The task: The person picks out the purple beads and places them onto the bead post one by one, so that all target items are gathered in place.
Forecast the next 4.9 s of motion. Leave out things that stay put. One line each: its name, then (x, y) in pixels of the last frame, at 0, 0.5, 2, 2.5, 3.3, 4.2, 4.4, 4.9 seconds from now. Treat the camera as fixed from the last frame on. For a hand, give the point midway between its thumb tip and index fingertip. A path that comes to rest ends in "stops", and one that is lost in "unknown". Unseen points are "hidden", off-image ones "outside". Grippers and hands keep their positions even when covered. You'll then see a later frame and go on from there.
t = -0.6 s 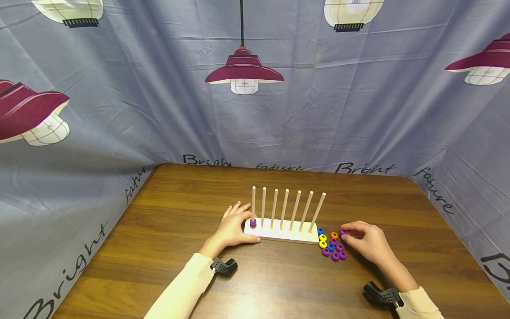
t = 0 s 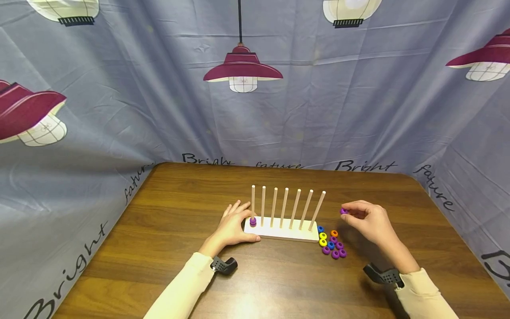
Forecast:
purple ring bead: (343, 212) (340, 202) (291, 169) (267, 173) (254, 179) (254, 184) stops
right hand: (348, 213) (345, 204) (296, 171) (270, 175) (257, 181) (257, 186) stops

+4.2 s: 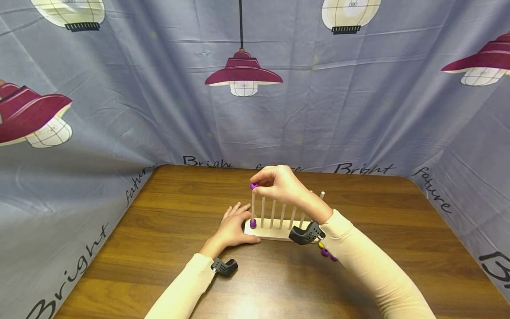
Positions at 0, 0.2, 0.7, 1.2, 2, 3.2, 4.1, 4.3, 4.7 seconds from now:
purple ring bead: (254, 186) (254, 187) (254, 189) (254, 189) (253, 218) stops
right hand: (257, 187) (257, 189) (257, 190) (257, 191) (258, 189) (328, 186) (344, 219) (348, 225) (351, 235)

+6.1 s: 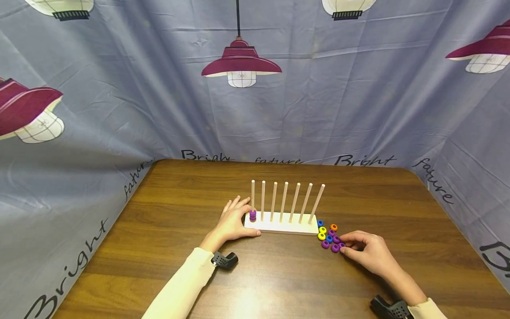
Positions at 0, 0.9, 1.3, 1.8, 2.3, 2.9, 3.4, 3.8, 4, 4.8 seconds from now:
purple ring bead: (342, 246) (342, 247) (342, 246) (343, 244) (343, 240) (340, 223) (337, 207) (336, 200) (336, 197) (332, 185)
right hand: (347, 246) (345, 249) (345, 247) (346, 245) (347, 243) (342, 225) (341, 209) (340, 202) (339, 199) (336, 186)

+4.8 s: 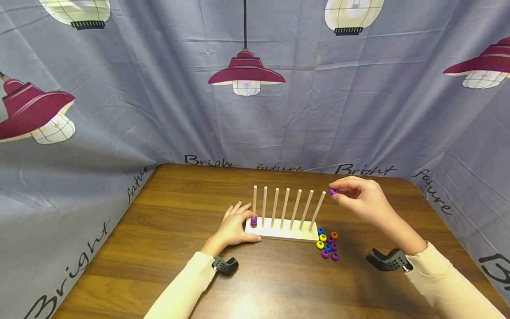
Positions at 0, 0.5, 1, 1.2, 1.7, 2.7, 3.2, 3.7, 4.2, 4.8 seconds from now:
purple ring bead: (333, 191) (320, 183) (300, 179) (292, 178) (277, 178) (255, 180) (255, 183) (255, 187) stops
right hand: (337, 193) (324, 183) (306, 180) (296, 179) (280, 180) (258, 182) (258, 185) (259, 188) stops

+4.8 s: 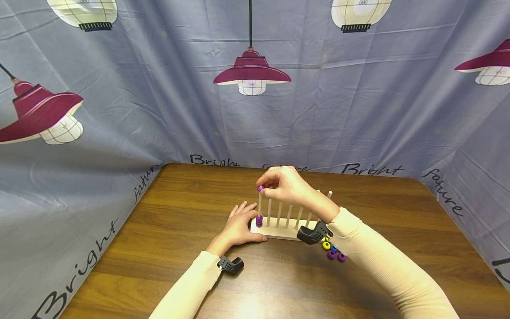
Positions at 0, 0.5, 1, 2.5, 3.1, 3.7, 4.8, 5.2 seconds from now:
purple ring bead: (261, 188) (260, 214) stops
right hand: (265, 190) (265, 189) (265, 187) (342, 193) (350, 217) (356, 241) (347, 252) (346, 253)

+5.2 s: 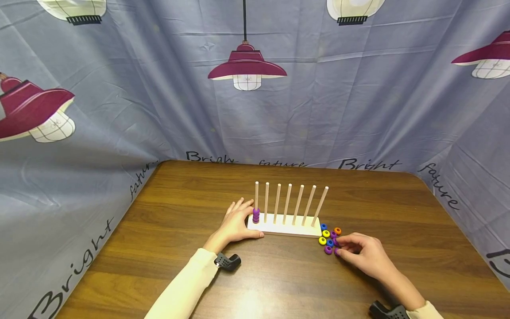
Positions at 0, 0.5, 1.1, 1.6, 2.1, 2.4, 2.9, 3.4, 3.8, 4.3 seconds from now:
purple ring bead: (337, 252) (339, 252) (339, 250) (340, 248) (341, 245) (344, 236) (347, 214) (345, 197) (338, 186) (323, 179)
right hand: (343, 249) (342, 253) (343, 253) (344, 251) (346, 247) (348, 237) (351, 216) (349, 198) (343, 187) (327, 180)

